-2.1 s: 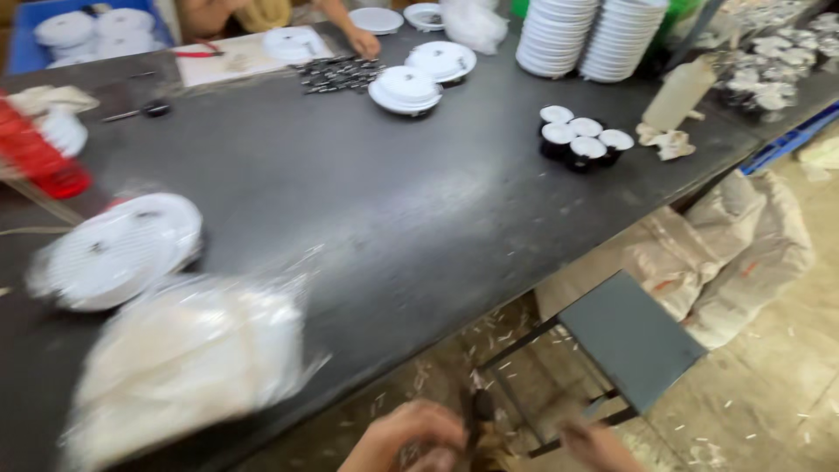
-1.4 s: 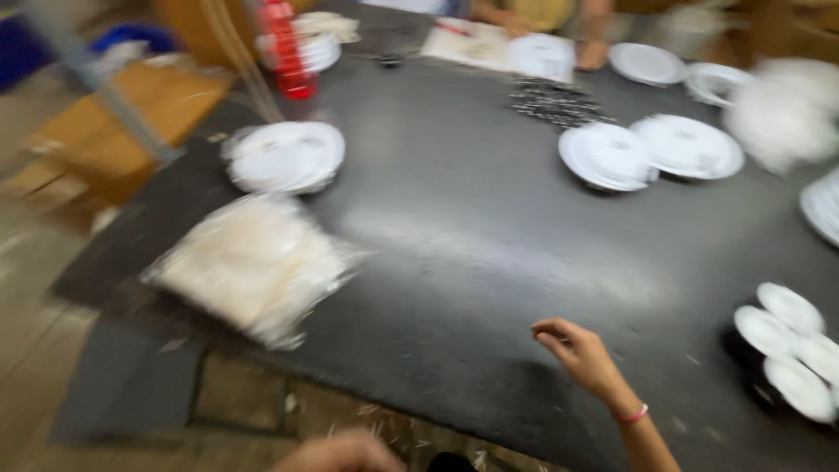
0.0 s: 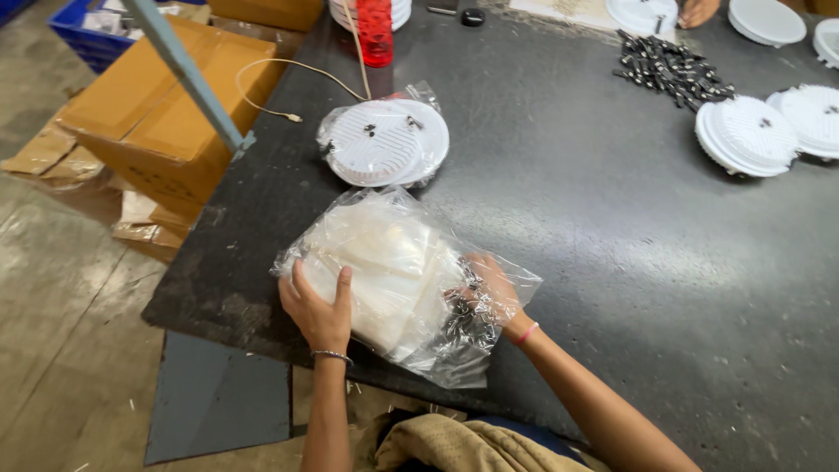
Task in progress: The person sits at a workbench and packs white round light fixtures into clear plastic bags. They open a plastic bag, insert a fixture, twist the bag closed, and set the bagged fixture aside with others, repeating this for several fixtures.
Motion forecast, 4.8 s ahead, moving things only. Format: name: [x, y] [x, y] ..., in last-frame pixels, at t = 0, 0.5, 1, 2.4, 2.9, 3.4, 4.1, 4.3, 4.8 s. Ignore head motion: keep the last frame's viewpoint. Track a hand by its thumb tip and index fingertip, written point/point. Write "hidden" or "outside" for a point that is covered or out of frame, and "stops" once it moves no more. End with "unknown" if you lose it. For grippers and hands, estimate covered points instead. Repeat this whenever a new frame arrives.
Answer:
large pack of clear plastic bags: [383, 278] [490, 272] [642, 298] [667, 298] stops
small clear plastic bag: hidden hidden hidden [791, 360] outside [795, 430] [822, 372] [823, 396] [777, 328]
left hand: [352, 273]/[298, 260] [480, 269]/[446, 237] [618, 284]/[582, 241] [702, 343]/[691, 316] [835, 373]/[826, 361] [783, 335]/[774, 348] [806, 301]/[774, 324] [780, 275]/[772, 315] [744, 298]/[730, 295]
right hand: [455, 287]/[460, 253] [561, 295]/[555, 282] [691, 321]/[689, 307] outside/[837, 335] outside outside outside outside [814, 375]/[826, 370]

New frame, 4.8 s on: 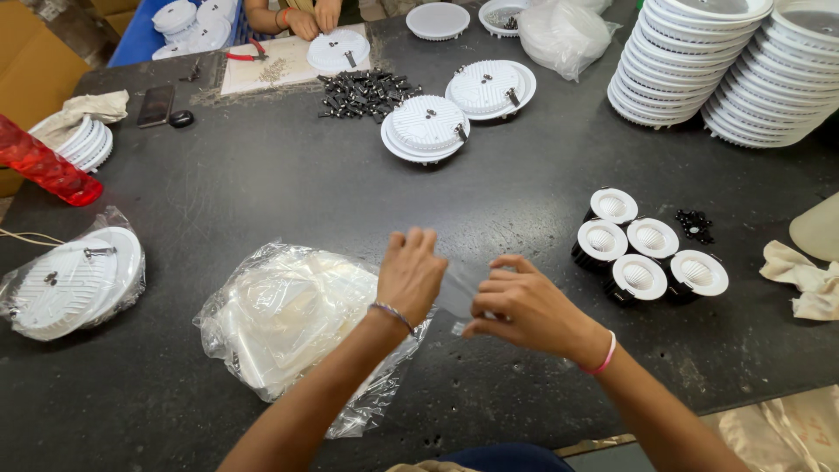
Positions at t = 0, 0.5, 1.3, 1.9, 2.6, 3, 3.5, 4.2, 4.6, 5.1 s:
small clear plastic bag: [456, 295] [463, 218] [516, 197] [494, 188] [459, 197] [435, 195] [422, 209] [520, 285] [497, 281] [481, 278]
left hand: [439, 276]/[432, 278] [438, 220]/[435, 204] [455, 224]/[452, 204] [450, 223]/[447, 203] [435, 231]/[432, 211] [414, 223]/[414, 206] [381, 211]/[385, 176] [513, 332]/[534, 304] [500, 338]/[511, 319] [470, 330]/[488, 298]
right hand: [471, 332]/[489, 319] [446, 334]/[441, 305] [432, 334]/[401, 296] [432, 335]/[399, 296] [433, 310]/[395, 305] unknown

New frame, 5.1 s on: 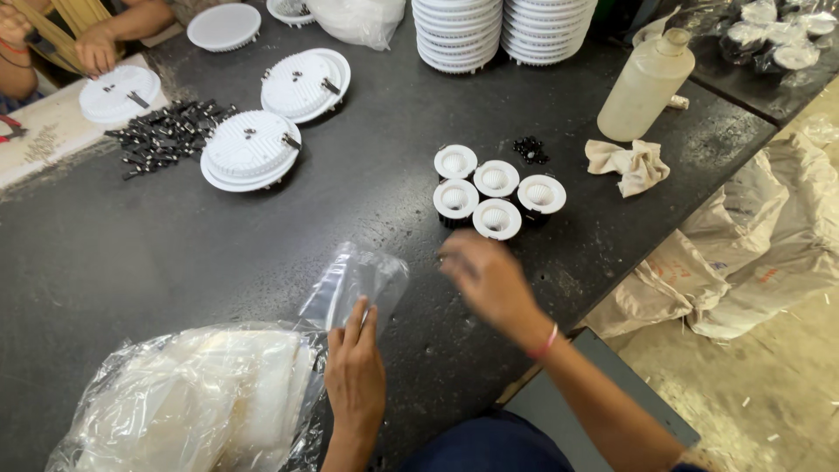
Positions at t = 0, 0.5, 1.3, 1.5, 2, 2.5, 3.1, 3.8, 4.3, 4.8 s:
small clear plastic bag: [354, 288] [345, 301] [358, 303] [361, 304] [361, 321] [352, 318] [355, 332] [379, 340] [382, 339] [393, 365]
small white round light fixture with black body: [497, 220] [489, 229] [435, 318] [424, 323] [419, 328] [397, 350] [379, 341] [374, 342] [372, 338] [379, 371]
left hand: [365, 345]/[369, 305] [360, 341]/[364, 296] [388, 339]/[393, 297] [395, 343]/[397, 299] [399, 359]/[394, 297] [382, 367]/[385, 300] [411, 369]/[401, 309] [343, 323]/[316, 309] [387, 354]/[355, 318] [338, 368]/[357, 319]
right hand: [447, 276]/[447, 264] [484, 254]/[492, 241] [454, 313]/[437, 282] [443, 319]/[436, 296] [419, 359]/[420, 303] [407, 375]/[390, 328] [404, 342]/[401, 318] [422, 349]/[406, 325] [408, 360]/[390, 315] [421, 335]/[403, 306]

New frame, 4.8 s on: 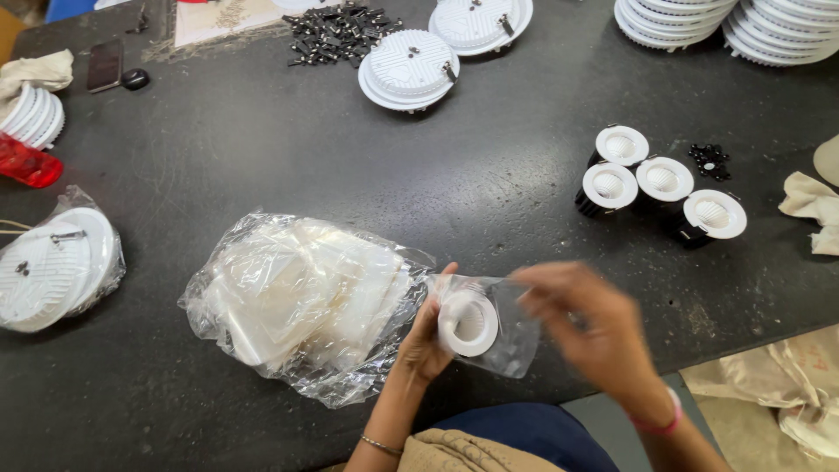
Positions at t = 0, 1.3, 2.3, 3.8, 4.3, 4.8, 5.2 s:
small clear plastic bag: [478, 324] [486, 310] [475, 299] [491, 310] stops
small white round light fixture with black body: [467, 324] [482, 314] [476, 299] [491, 310] stops
left hand: [433, 305]/[453, 267] [466, 311]/[459, 289] [430, 292]/[432, 292] [472, 303]/[469, 305] [465, 307]/[465, 295] [469, 311]/[466, 299] [468, 316]/[466, 304]
right hand: [533, 307]/[527, 273] [507, 345]/[460, 278] [502, 274]/[493, 268] [523, 310]/[520, 306] [525, 316]/[520, 306] [518, 315]/[518, 302] [521, 317]/[513, 298]

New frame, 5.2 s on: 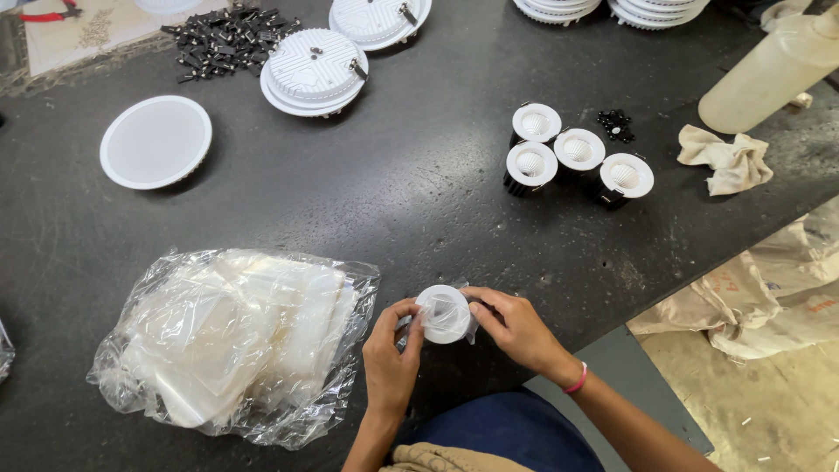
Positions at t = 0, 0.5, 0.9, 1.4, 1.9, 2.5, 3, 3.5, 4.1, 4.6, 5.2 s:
left hand: [420, 319]/[416, 307] [419, 318]/[421, 314] [414, 325]/[406, 314] [408, 321]/[401, 306] [405, 326]/[407, 317] [409, 333]/[402, 314] [405, 323]/[402, 316] [409, 326]/[398, 315] [409, 331]/[403, 323] [409, 341]/[404, 334] [413, 342]/[405, 330]
right hand: [472, 308]/[462, 290] [470, 300]/[459, 287] [469, 304]/[459, 290] [468, 316]/[458, 302] [469, 318]/[463, 302] [470, 314]/[460, 298] [466, 326]/[457, 304] [473, 321]/[459, 302] [471, 322]/[466, 292] [469, 324]/[466, 297] [475, 317]/[464, 306]

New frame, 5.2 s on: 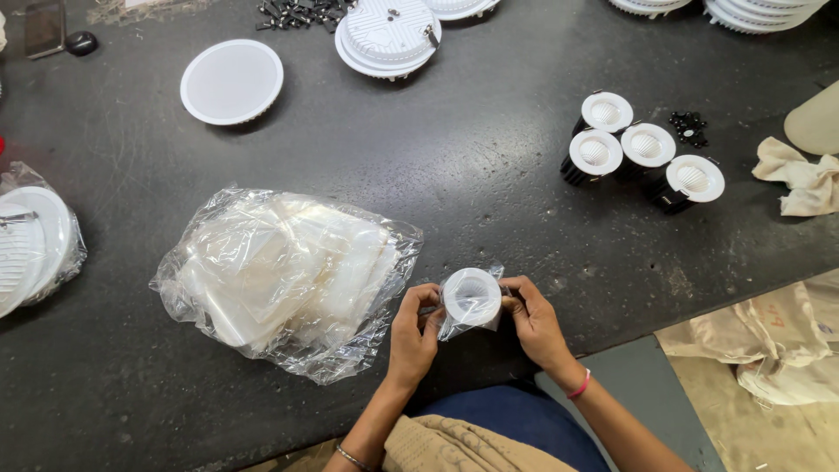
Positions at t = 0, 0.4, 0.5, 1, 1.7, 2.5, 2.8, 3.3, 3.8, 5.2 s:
small clear plastic bag: [471, 300] [471, 300] [471, 300] [470, 297] [603, 240] [771, 203] [795, 201] [795, 201] [795, 201] [756, 181]
small white round light fixture with black body: [472, 298] [472, 296] [473, 296] [471, 296] [614, 241] [781, 202] [800, 199] [800, 199] [800, 199] [757, 179]
left hand: [443, 311]/[437, 298] [425, 311]/[431, 291] [418, 306]/[424, 287] [457, 317]/[448, 297] [377, 326]/[343, 287] [303, 282]/[278, 263] [270, 323]/[237, 307] [267, 341]/[256, 328] [304, 307]/[303, 304] [350, 321]/[347, 308]
right hand: [506, 298]/[498, 286] [509, 306]/[500, 281] [516, 301]/[508, 274] [474, 327]/[471, 273] [598, 268]/[629, 208] [777, 206]/outside [674, 201]/[705, 162] [445, 323]/[427, 294] [455, 370]/[438, 345] [733, 188]/[761, 168]

